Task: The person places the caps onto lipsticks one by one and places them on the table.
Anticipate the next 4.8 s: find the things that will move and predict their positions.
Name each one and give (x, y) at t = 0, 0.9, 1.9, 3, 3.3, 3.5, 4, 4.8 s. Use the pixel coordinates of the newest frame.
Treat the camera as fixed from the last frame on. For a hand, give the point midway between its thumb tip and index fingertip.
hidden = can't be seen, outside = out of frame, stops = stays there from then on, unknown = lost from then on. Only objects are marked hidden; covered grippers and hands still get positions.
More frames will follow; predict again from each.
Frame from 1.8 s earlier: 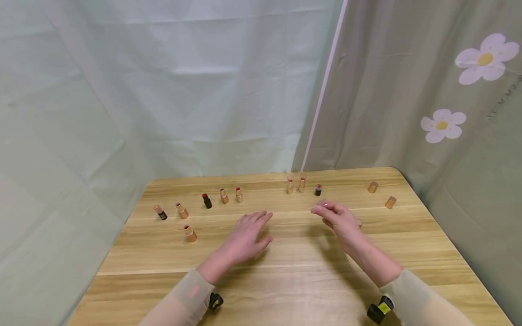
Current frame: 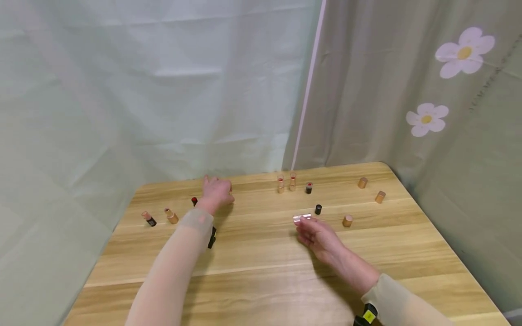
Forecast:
clear lipstick cap: (302, 219) (310, 216) (311, 216) (311, 216) (311, 213) (311, 212) (304, 218) (293, 221)
red lipstick in metallic tube: hidden (253, 230) (254, 239) (249, 237) (251, 229) (257, 226) (266, 225) (272, 224)
left hand: (222, 198) (248, 226) (245, 243) (241, 242) (243, 235) (246, 232) (255, 229) (263, 228)
right hand: (291, 219) (300, 217) (301, 217) (301, 217) (302, 215) (302, 214) (294, 217) (283, 222)

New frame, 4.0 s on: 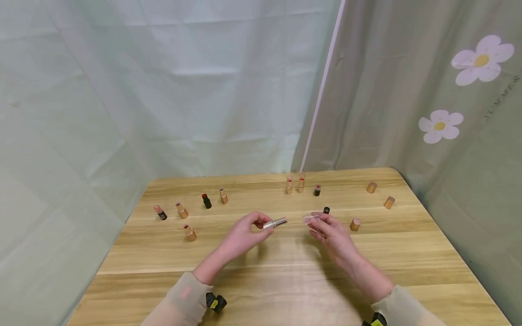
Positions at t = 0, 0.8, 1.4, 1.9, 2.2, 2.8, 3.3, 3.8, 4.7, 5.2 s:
clear lipstick cap: (312, 219) (301, 222) (296, 224) (295, 225) (295, 225) (294, 223) (287, 209) (274, 200) (278, 187) (278, 182)
red lipstick in metallic tube: (275, 224) (281, 224) (285, 224) (285, 226) (286, 227) (288, 225) (281, 214) (272, 204) (277, 190) (278, 187)
left hand: (263, 228) (271, 227) (275, 228) (276, 229) (276, 232) (280, 229) (272, 218) (264, 209) (269, 195) (269, 189)
right hand: (303, 218) (291, 222) (285, 226) (284, 227) (284, 228) (284, 223) (309, 210) (328, 212) (333, 217) (334, 219)

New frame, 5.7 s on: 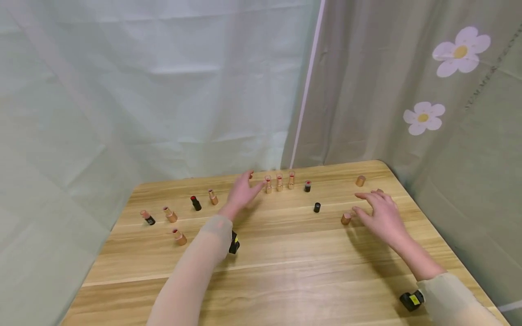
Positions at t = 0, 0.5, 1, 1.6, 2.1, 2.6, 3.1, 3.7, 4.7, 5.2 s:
rose gold lipstick cap: (346, 218) (346, 218) (346, 218) (346, 218) (345, 217) (337, 213) (327, 211) (328, 215) stops
left hand: (250, 176) (251, 181) (273, 221) (289, 252) (286, 252) (279, 245) (273, 243) (246, 228) (165, 234) (169, 240)
right hand: (347, 202) (348, 208) (342, 216) (337, 220) (337, 218) (330, 215) (320, 213) (320, 216) stops

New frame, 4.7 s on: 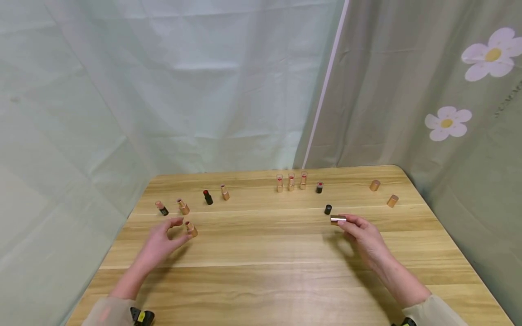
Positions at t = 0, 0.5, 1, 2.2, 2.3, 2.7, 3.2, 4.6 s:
rose gold lipstick cap: (338, 220) (337, 221) (337, 221) (338, 222) (338, 221) (337, 221) (327, 218) (293, 224)
rose gold lipstick: (192, 229) (192, 229) (191, 230) (207, 218) (212, 219) (226, 222) (254, 222) (282, 225)
left hand: (177, 226) (180, 232) (182, 233) (198, 227) (201, 226) (213, 225) (241, 225) (270, 229)
right hand: (330, 219) (329, 220) (328, 221) (330, 220) (330, 221) (329, 220) (319, 218) (285, 224)

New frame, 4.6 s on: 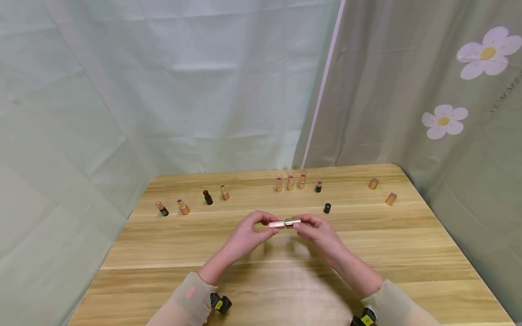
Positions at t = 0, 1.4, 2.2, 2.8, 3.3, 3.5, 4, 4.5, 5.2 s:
rose gold lipstick cap: (293, 223) (288, 223) (266, 201) (267, 191) (265, 182) stops
rose gold lipstick: (281, 224) (281, 229) (267, 206) (268, 196) (266, 187) stops
left hand: (269, 227) (275, 231) (258, 206) (258, 196) (257, 188) (256, 188) (247, 171) (254, 179) (305, 245)
right hand: (285, 223) (284, 224) (337, 212) (345, 216) (345, 220) (346, 220) (369, 206) (394, 193) (384, 196)

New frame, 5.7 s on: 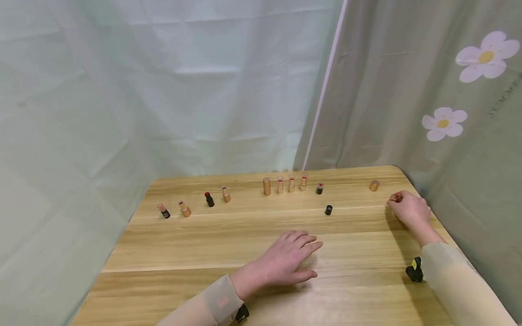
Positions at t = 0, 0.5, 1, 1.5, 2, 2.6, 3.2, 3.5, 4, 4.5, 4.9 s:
rose gold lipstick cap: (392, 199) (384, 197) (361, 199) (333, 215) (324, 224) stops
rose gold lipstick: (184, 209) (184, 209) (184, 209) (184, 209) (184, 209) (184, 209) (184, 208) (185, 207) (207, 216) (231, 220) (231, 219)
right hand: (384, 201) (376, 197) (353, 199) (324, 215) (315, 223) stops

